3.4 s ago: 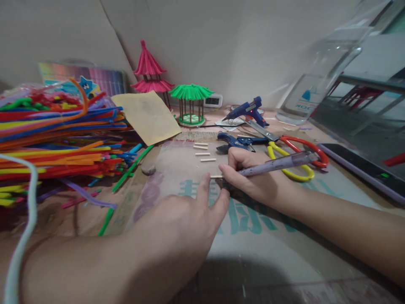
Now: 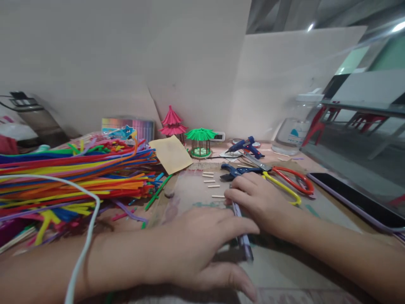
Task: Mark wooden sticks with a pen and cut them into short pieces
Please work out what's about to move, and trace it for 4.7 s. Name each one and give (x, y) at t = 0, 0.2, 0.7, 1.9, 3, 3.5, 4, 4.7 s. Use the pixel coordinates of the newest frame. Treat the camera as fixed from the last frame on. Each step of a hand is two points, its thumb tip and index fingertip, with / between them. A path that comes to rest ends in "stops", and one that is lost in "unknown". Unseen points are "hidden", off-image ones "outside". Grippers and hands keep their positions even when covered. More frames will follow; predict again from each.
purple pen: (242, 230) (241, 234) (250, 240) (182, 185) stops
blue pipe cutter: (237, 171) (237, 171) (237, 171) (246, 180) (270, 121) (229, 93) (182, 40) outside
short wooden stick: (218, 197) (218, 197) (218, 197) hidden hidden hidden (176, 87) (177, 70)
left hand: outside/(253, 233) outside/(247, 255) outside/(244, 271) unknown
right hand: (231, 201)/(228, 201) (228, 194)/(223, 190) (233, 198)/(218, 192) (268, 178)/(266, 167) (253, 150)/(243, 139) (269, 130)/(238, 128) (241, 145)/(242, 141) (238, 149)/(240, 145)

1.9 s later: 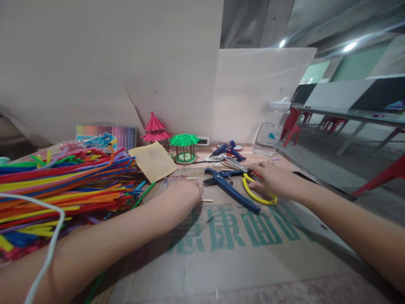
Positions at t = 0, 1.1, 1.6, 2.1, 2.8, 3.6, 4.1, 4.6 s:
blue pipe cutter: (229, 184) (233, 132) (196, 106) (144, 60) (131, 24) (201, 102) (225, 148) (237, 150)
short wooden stick: hidden hidden hidden (140, 102) (126, 92) (188, 142) (218, 178) (190, 145)
right hand: (249, 181)/(247, 171) (222, 158)/(216, 147) (240, 138)/(216, 136) (224, 150)/(226, 146) (222, 154)/(224, 150) (240, 138)/(215, 135) (208, 203)/(207, 198) (227, 167)/(230, 145)

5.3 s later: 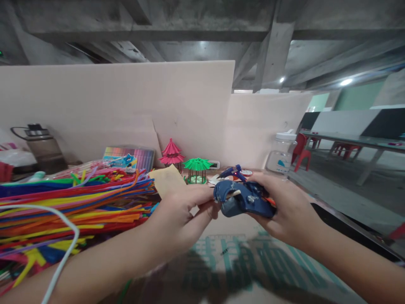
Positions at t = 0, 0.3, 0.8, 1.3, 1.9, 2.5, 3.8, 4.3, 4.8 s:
blue pipe cutter: (242, 199) (243, 201) (242, 198) (239, 206) (237, 211) stops
short wooden stick: (232, 194) (233, 195) (231, 190) (218, 189) (217, 194) stops
left hand: (214, 204)/(219, 219) (211, 207)/(224, 217) (216, 202)/(218, 221) (211, 194)/(205, 203) (212, 197)/(203, 212) (211, 197)/(204, 213) stops
right hand: (244, 208)/(243, 182) (242, 211)/(242, 182) (236, 214)/(236, 190) (229, 236)/(231, 227) (230, 249)/(229, 233) (227, 243)/(227, 228) (229, 248)/(225, 228) (225, 247)/(231, 234) (225, 239)/(239, 244)

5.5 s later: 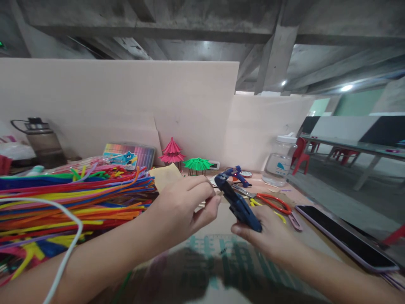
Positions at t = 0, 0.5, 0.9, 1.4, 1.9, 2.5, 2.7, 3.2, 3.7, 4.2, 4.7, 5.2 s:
blue pipe cutter: (237, 203) (241, 220) (219, 271) (239, 285) (240, 261) (248, 206) (248, 205) (243, 205) (244, 199) (243, 206) (239, 212) (238, 212)
short wooden stick: (218, 194) (205, 200) (200, 203) hidden hidden hidden hidden hidden hidden hidden hidden hidden
long wooden stick: hidden (238, 197) (238, 197) (244, 196) (241, 180) (235, 178) (236, 177) (234, 181) (239, 190) (242, 186) (243, 193) (241, 190)
left hand: (214, 197)/(210, 208) (209, 180)/(211, 183) (203, 201)/(200, 202) (242, 199)/(240, 192) (241, 185)/(239, 180) (221, 189)/(230, 178) (226, 191)/(232, 186) (218, 189)/(219, 181) (224, 196)/(228, 187) (225, 194)/(217, 203) (224, 201)/(221, 212) (224, 197)/(217, 209)
right hand: (225, 226)/(244, 233) (233, 230)/(229, 212) (231, 260)/(218, 240) (236, 272)/(222, 245) (241, 253)/(228, 229) (233, 215)/(232, 212) (233, 217)/(232, 211) (231, 216)/(231, 210) (234, 215)/(235, 211) (230, 221)/(229, 216) (228, 233)/(226, 223) (228, 232)/(227, 226)

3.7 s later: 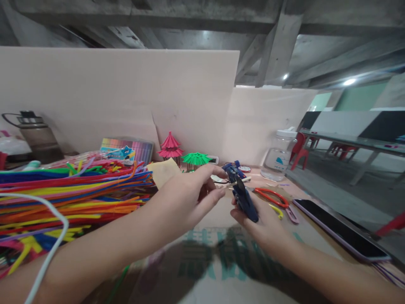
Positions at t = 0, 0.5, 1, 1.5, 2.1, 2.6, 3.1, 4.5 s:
blue pipe cutter: (241, 193) (240, 199) (235, 206) (235, 205) (234, 206) (234, 205) (234, 205) (232, 192)
long wooden stick: (235, 182) (238, 178) (239, 186) (236, 182) (234, 182) (231, 181) (234, 179) (222, 165)
left hand: (221, 190)/(225, 181) (221, 188)/(214, 197) (221, 194)/(218, 205) (221, 191)/(214, 203) (219, 191)/(212, 203) (219, 189)/(212, 201) (219, 189)/(213, 200) (225, 180)/(217, 177)
right hand: (230, 208)/(232, 204) (227, 214)/(226, 210) (224, 226)/(223, 217) (225, 225)/(224, 219) (223, 224)/(224, 222) (221, 221)/(227, 227) (221, 219)/(226, 223) (223, 216)/(229, 223)

